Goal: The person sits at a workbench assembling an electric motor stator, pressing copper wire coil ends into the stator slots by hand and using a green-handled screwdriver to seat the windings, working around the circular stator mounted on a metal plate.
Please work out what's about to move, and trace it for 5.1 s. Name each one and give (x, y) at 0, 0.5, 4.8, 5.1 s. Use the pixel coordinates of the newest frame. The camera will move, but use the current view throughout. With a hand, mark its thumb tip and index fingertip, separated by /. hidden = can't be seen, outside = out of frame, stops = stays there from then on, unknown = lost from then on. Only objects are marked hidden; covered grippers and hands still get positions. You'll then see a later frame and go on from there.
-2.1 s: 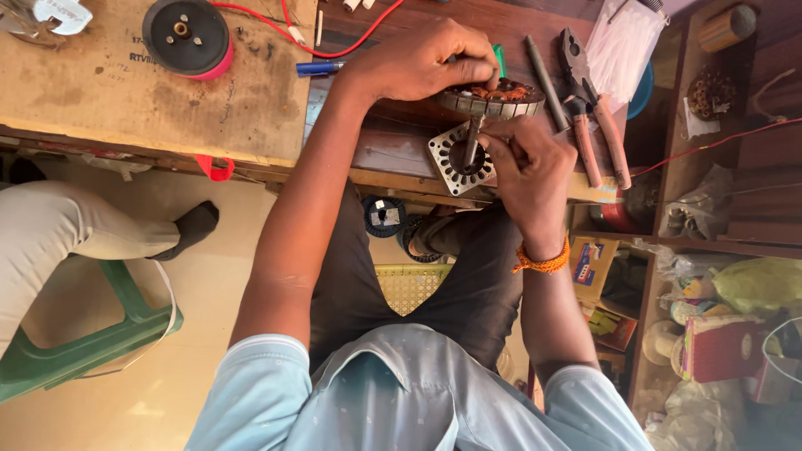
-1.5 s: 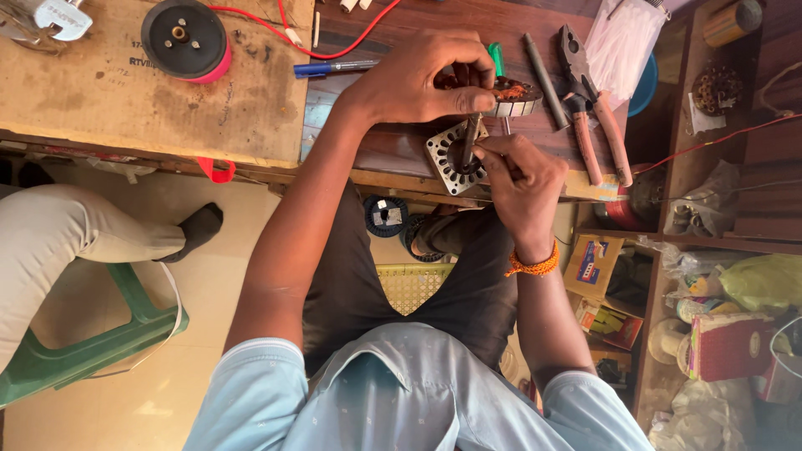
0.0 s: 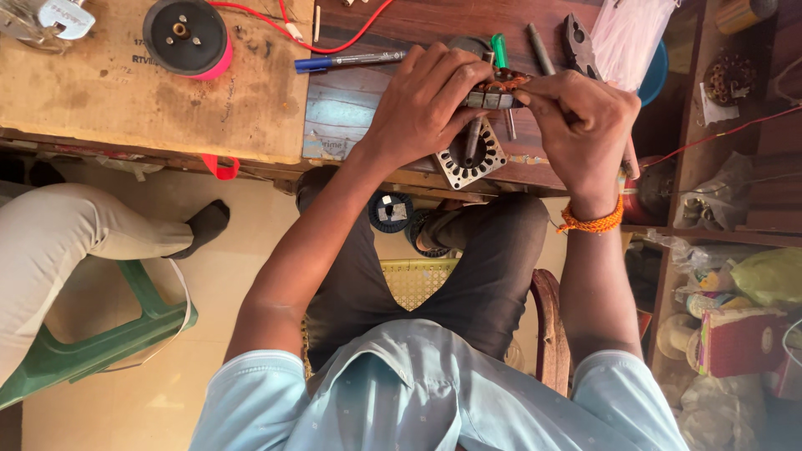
round copper-wound stator on shaft: (495, 93) (476, 100) hidden (452, 102)
left hand: (479, 112)/(485, 72) (469, 122)/(463, 81) unknown
right hand: (529, 89)/(527, 90) (508, 49)/(511, 50) (476, 127)/(489, 125) (443, 137)/(449, 131)

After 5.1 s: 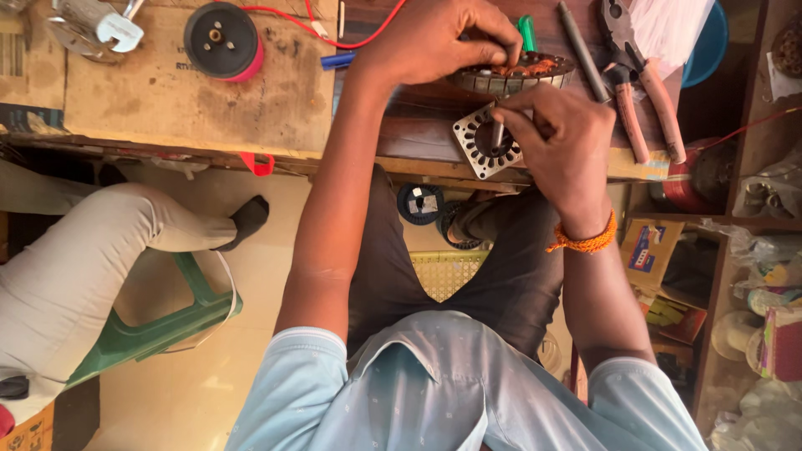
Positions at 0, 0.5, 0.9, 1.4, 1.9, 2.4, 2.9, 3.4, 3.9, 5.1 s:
round copper-wound stator on shaft: (511, 73) (521, 72) (514, 76) (520, 74) (531, 72) (525, 74) (534, 77) (525, 83) stops
left hand: (503, 64)/(508, 58) (511, 99)/(512, 49) (502, 98)/(501, 57) (513, 95)/(506, 53) (539, 44)/(533, 19) (512, 64)/(518, 58) (525, 105)/(524, 56) (513, 102)/(513, 65) (549, 59)/(537, 38) (518, 62)/(515, 69)
right hand: (501, 110)/(508, 104) (545, 131)/(545, 124) (555, 78)/(556, 79) (563, 67)/(569, 66) (555, 14)/(566, 11) (513, 102)/(523, 92) (527, 135)/(529, 129) (566, 86)/(569, 86) (557, 42)/(565, 37) (517, 134)/(522, 131)

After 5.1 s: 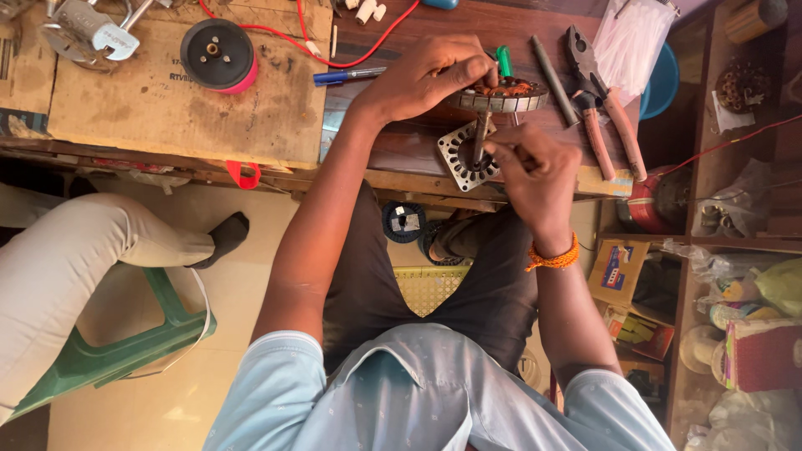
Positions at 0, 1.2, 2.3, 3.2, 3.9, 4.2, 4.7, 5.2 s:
left hand: (487, 72)/(486, 82) (489, 122)/(489, 80) (503, 76)/(505, 67) (493, 125)/(488, 80) (494, 123)/(489, 84) (518, 96)/(495, 66) (489, 87)/(494, 87) (455, 92)/(449, 75)
right hand: (490, 144)/(494, 141) (535, 90)/(544, 91) (521, 46)/(537, 44) (497, 162)/(496, 157) (541, 81)/(545, 81) (533, 47)/(537, 44) (496, 119)/(506, 112) (493, 187)/(500, 187)

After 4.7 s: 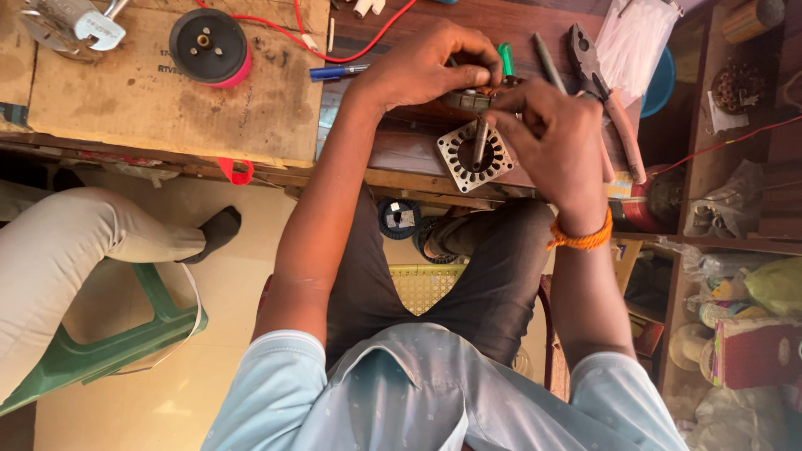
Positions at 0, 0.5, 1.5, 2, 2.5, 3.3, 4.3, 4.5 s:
grey marker pen with blue end: (352, 70) (352, 70) (517, 276) (646, 368) (636, 234) (568, 137) (538, 207) (530, 190)
blue marker cap: (326, 73) (326, 73) (450, 271) hidden hidden (453, 138) (447, 180) (455, 192)
left hand: (486, 82)/(492, 81) (452, 86)/(447, 69) (470, 283)/(468, 265) (459, 320)/(455, 312) (492, 118)/(484, 88) (492, 119)/(494, 91) (477, 186)/(483, 113) (490, 204)/(496, 130)
right hand: (494, 114)/(504, 107) (489, 183)/(496, 184) (502, 250)/(481, 247) (599, 323)/(582, 309) (592, 186)/(607, 166) (508, 126)/(519, 109) (494, 187)/(501, 183) (483, 185)/(491, 179)

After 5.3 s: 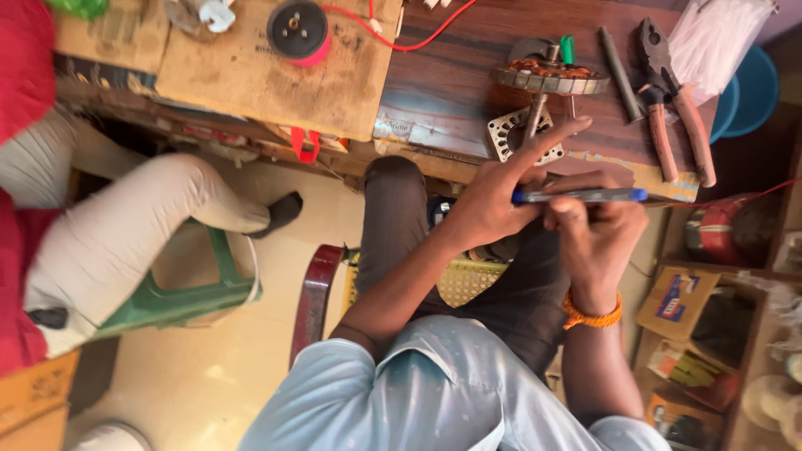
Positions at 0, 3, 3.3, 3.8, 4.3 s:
grey marker pen with blue end: (584, 195) outside stops
blue marker cap: (521, 197) (482, 25) stops
right hand: (563, 193)/(563, 195) (541, 118)/(549, 103) (516, 110)/(537, 99) (562, 131)/(553, 127) (575, 105)/(579, 95)

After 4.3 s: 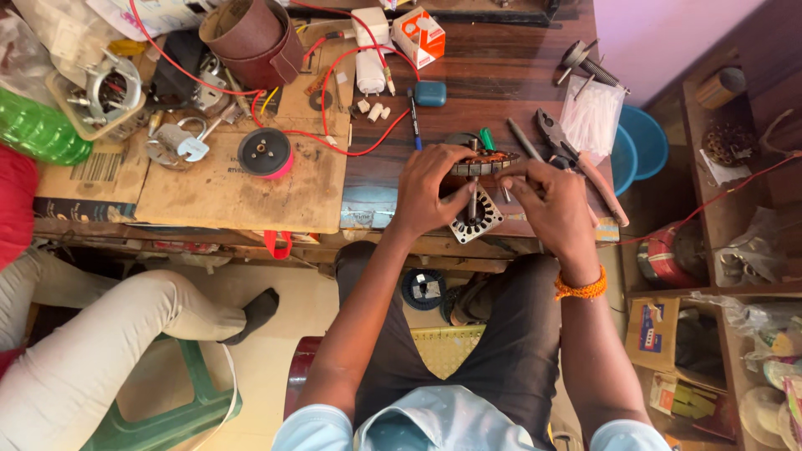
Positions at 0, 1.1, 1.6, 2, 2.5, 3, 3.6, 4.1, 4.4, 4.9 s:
left hand: (474, 184)/(470, 154) (485, 174)/(471, 151) (482, 147)/(489, 143) (475, 151)/(478, 152) (478, 180)/(473, 151) (476, 180)/(472, 153) (480, 144)/(486, 140) (479, 165)/(474, 150) (478, 178)/(469, 150) (483, 177)/(468, 147)
right hand: (507, 185)/(508, 177) (498, 127)/(505, 130) (488, 144)/(498, 139) (466, 197)/(472, 191) (518, 200)/(517, 191) (500, 144)/(506, 141) (480, 145)/(490, 136) (476, 201)/(479, 195) (511, 198)/(510, 189) (498, 147)/(502, 142)

